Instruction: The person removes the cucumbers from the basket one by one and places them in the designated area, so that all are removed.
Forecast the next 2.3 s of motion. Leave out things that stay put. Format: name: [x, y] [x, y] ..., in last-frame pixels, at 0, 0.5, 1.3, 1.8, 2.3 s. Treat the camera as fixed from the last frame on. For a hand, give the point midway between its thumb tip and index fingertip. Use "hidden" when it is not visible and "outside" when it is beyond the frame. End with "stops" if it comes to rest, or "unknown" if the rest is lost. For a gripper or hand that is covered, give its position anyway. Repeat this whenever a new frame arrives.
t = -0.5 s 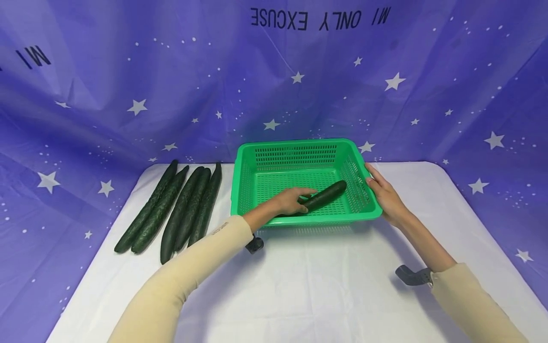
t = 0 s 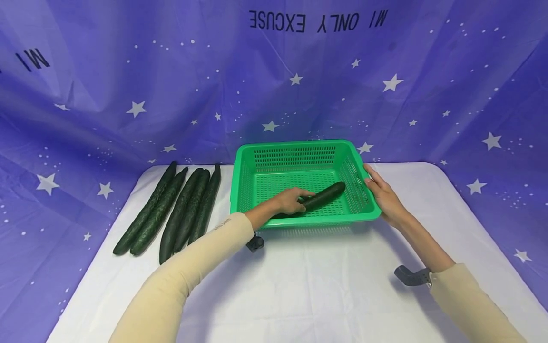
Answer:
dark green cucumber: [307, 205] [302, 201] [263, 170] [183, 176] [145, 192]
left hand: [310, 202] [311, 196] [270, 163] [189, 165] [148, 178]

